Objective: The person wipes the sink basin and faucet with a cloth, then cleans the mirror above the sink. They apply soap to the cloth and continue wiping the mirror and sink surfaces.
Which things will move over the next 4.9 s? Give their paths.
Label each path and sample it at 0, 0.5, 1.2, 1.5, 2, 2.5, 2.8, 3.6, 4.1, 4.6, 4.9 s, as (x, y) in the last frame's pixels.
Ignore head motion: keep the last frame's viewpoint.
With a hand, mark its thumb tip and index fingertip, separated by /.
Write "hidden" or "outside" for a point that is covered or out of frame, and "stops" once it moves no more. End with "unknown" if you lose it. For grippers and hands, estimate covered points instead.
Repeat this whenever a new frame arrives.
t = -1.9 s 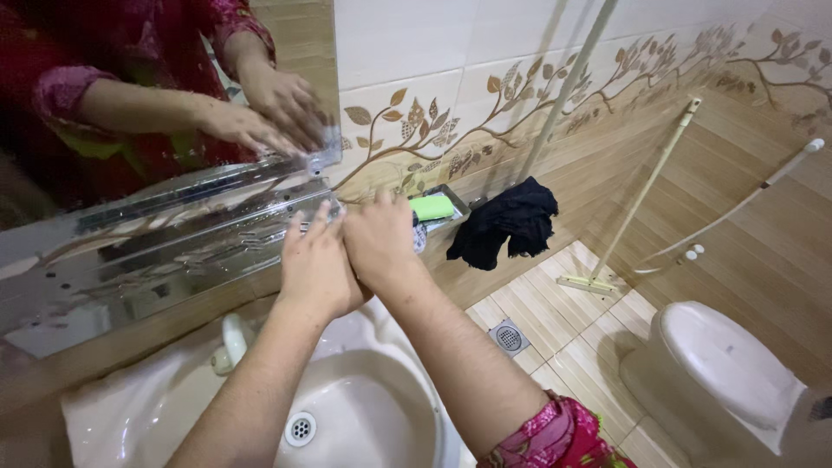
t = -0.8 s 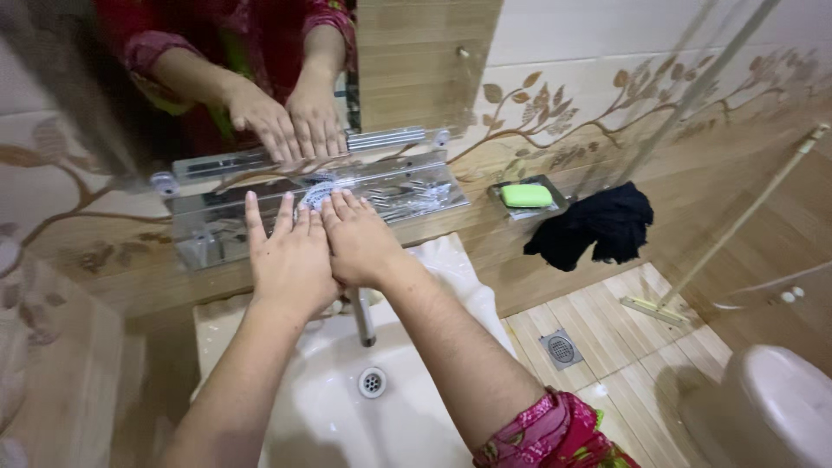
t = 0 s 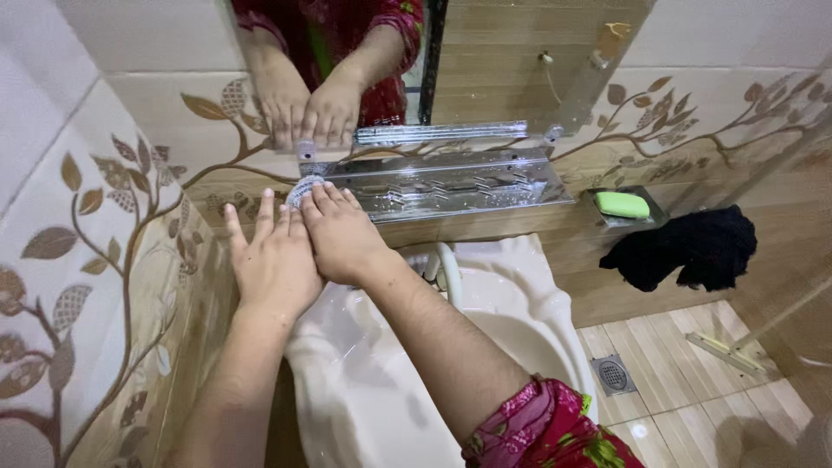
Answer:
white and black patterned cloth: (303, 195) (296, 224) (288, 198) (321, 192) (407, 180) (471, 179) (496, 179) (563, 318) (529, 365) (491, 366) (460, 412)
left hand: (314, 252)/(293, 206) (323, 264)/(256, 179) (345, 269)/(304, 203) (360, 272)/(334, 204) (436, 256)/(420, 192) (498, 257)/(481, 193) (515, 257)/(504, 193) (560, 331)/(551, 278) (512, 415)/(502, 343) (406, 432)/(391, 371) (356, 440)/(336, 387)
right hand: (316, 237)/(309, 195) (308, 227)/(276, 194) (326, 239)/(312, 198) (353, 236)/(343, 196) (425, 220)/(422, 186) (485, 218)/(484, 185) (510, 220)/(510, 187) (568, 304)/(569, 298) (544, 357)/(546, 355) (504, 377)/(500, 359) (472, 411)/(470, 394)

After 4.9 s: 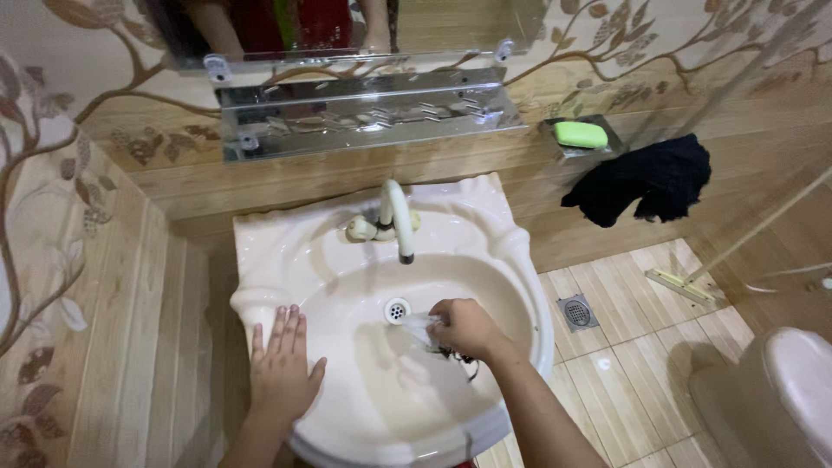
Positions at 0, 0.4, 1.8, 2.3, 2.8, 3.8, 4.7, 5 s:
white and black patterned cloth: (424, 331) (375, 330) (241, 289) (333, 252) (294, 286) (435, 218) (448, 214) (448, 214)
green soap bar: (580, 134) (580, 134) (580, 134) (580, 134) (580, 134) (580, 134) (565, 128) (562, 124)
left hand: (324, 360)/(302, 313) (316, 341)/(289, 291) (299, 329)/(259, 299) (313, 343)/(283, 287) (322, 347)/(281, 285) (442, 293)/(429, 247) (525, 208)/(516, 168) (522, 204)/(509, 170)
right hand: (434, 330)/(434, 316) (384, 325)/(383, 307) (269, 296)/(251, 286) (319, 275)/(331, 249) (319, 314)/(292, 303) (453, 237)/(447, 210) (564, 145)/(570, 124) (563, 136)/(569, 120)

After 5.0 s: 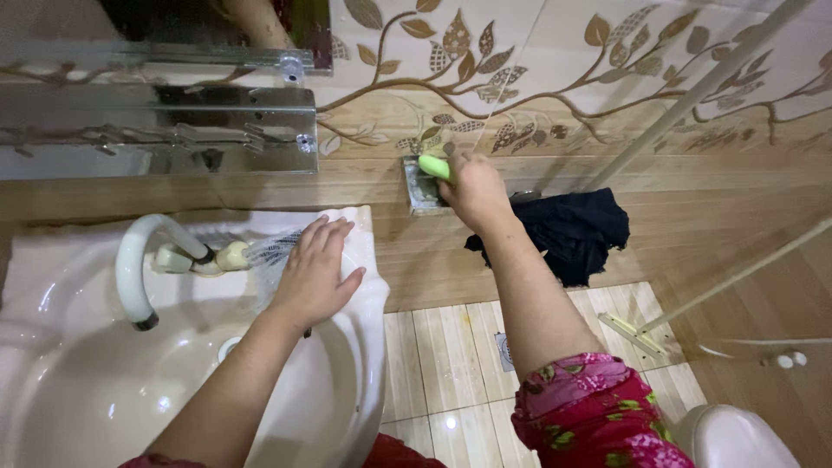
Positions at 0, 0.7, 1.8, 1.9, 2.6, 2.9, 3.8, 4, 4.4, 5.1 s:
white and black patterned cloth: (276, 257) (276, 257) (276, 257) (276, 257) (276, 257) (276, 257) (256, 308) (201, 350) (206, 335) (194, 375)
green soap bar: (437, 168) (240, 321) (144, 372) (148, 370) (172, 354) (171, 349) (198, 367) (215, 359) (214, 349) (212, 329)
cream faucet knob: (234, 256) (234, 256) (207, 269) (205, 269) (210, 271) (216, 269) (236, 260) stops
left hand: (359, 271)/(348, 224) (211, 309)/(264, 295) (94, 348)/(145, 332) (98, 345)/(157, 326) (132, 325)/(188, 307) (125, 317)/(191, 303) (160, 337)/(209, 328) (181, 326)/(228, 315) (212, 313)/(267, 301) (187, 302)/(240, 276)
right hand: (441, 183)/(450, 163) (247, 342)/(243, 299) (205, 270)/(194, 254) (210, 279)/(195, 265) (218, 278)/(192, 256) (201, 287)/(205, 260) (270, 314)/(257, 298) (225, 367)/(201, 331) (202, 362)/(211, 320) (199, 395)/(180, 353)

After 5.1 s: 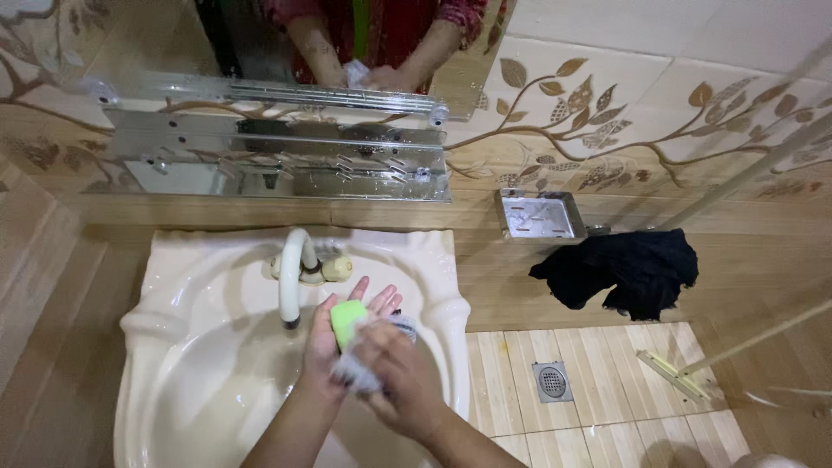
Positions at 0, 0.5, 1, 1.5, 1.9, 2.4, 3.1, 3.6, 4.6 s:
white and black patterned cloth: (368, 356) (362, 343) (371, 345) (364, 355) (357, 334) (364, 320) (373, 311) (391, 309) (381, 320)
green soap bar: (350, 324) (357, 312) (361, 313) (355, 305) (337, 289) (337, 293) (337, 299) (342, 304) (352, 314)
left hand: (333, 298)/(372, 280) (346, 294)/(377, 278) (338, 291)/(368, 293) (335, 285)/(383, 282) (308, 279)/(375, 270) (337, 278)/(388, 268) (322, 290)/(363, 267) (348, 296)/(377, 276) (344, 303)/(381, 284)
right hand: (368, 374)/(357, 337) (356, 354)/(358, 316) (366, 357)/(363, 324) (361, 374)/(355, 335) (333, 360)/(337, 313) (331, 345)/(347, 290) (336, 334)/(353, 290) (360, 332)/(359, 297) (363, 346)/(365, 305)

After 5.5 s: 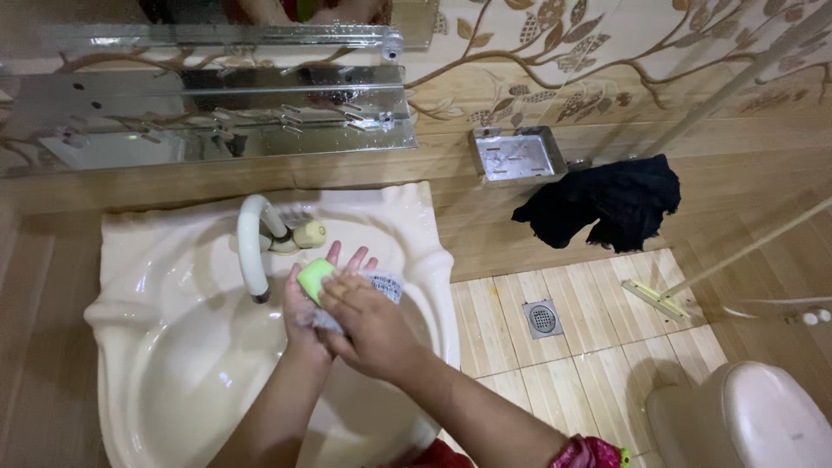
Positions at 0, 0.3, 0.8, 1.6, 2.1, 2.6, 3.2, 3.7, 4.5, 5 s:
white and black patterned cloth: (354, 296) (346, 281) (354, 296) (342, 280) (348, 296) (352, 324) (413, 280) (430, 279) (426, 287) (429, 291)
green soap bar: (317, 279) (324, 277) (335, 272) hidden hidden (350, 281) (330, 301) (314, 309) stops
left hand: (299, 265)/(342, 243) (315, 272)/(349, 250) (310, 272)/(356, 251) (309, 253)/(346, 231) (325, 262)/(352, 243) (329, 263)/(362, 250) (325, 258)/(345, 252) (312, 268)/(327, 265) stops
right hand: (327, 330)/(321, 294) (331, 309)/(318, 276) (329, 332)/(314, 298) (331, 292)/(322, 254) (329, 299)/(325, 259) (342, 343)/(336, 314) (411, 259)/(408, 243) (424, 239)/(416, 254) (421, 250)/(410, 256) (424, 251)/(419, 266)

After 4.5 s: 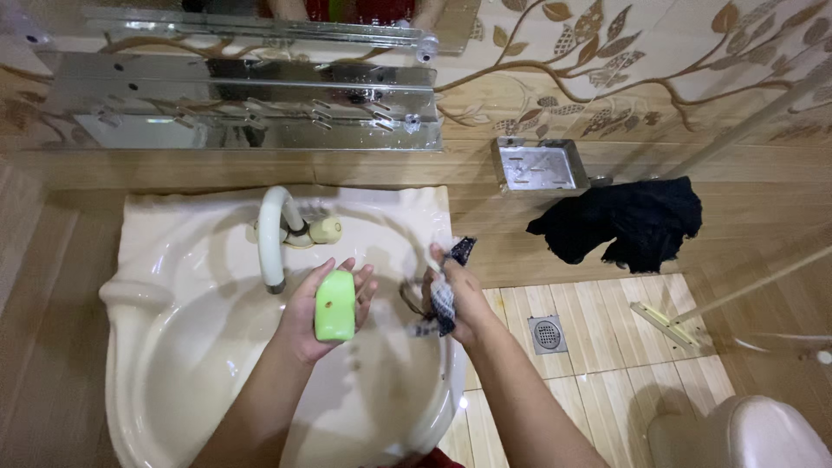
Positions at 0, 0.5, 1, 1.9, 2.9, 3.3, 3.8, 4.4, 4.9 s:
white and black patterned cloth: (443, 291) (446, 296) (453, 291) (429, 268) (386, 297) (376, 301) (388, 330) (384, 288) (389, 341)
green soap bar: (334, 306) (335, 305) (345, 310) (372, 299) (361, 315) (358, 315) (378, 278) (381, 311) (381, 281)
left hand: (331, 264)/(349, 264) (332, 263)/(349, 264) (340, 274)/(366, 275) (364, 278)/(375, 246) (351, 261)/(380, 248) (346, 275)/(381, 246) (355, 279)/(378, 254) (367, 272)/(392, 246) (360, 269)/(390, 245)
right hand: (442, 254)/(430, 259) (444, 256)/(438, 270) (443, 267)/(440, 261) (424, 241)/(424, 236) (380, 344)/(379, 275) (356, 338)/(364, 273) (365, 354)/(373, 331) (380, 284)/(373, 258) (386, 355)/(362, 326)

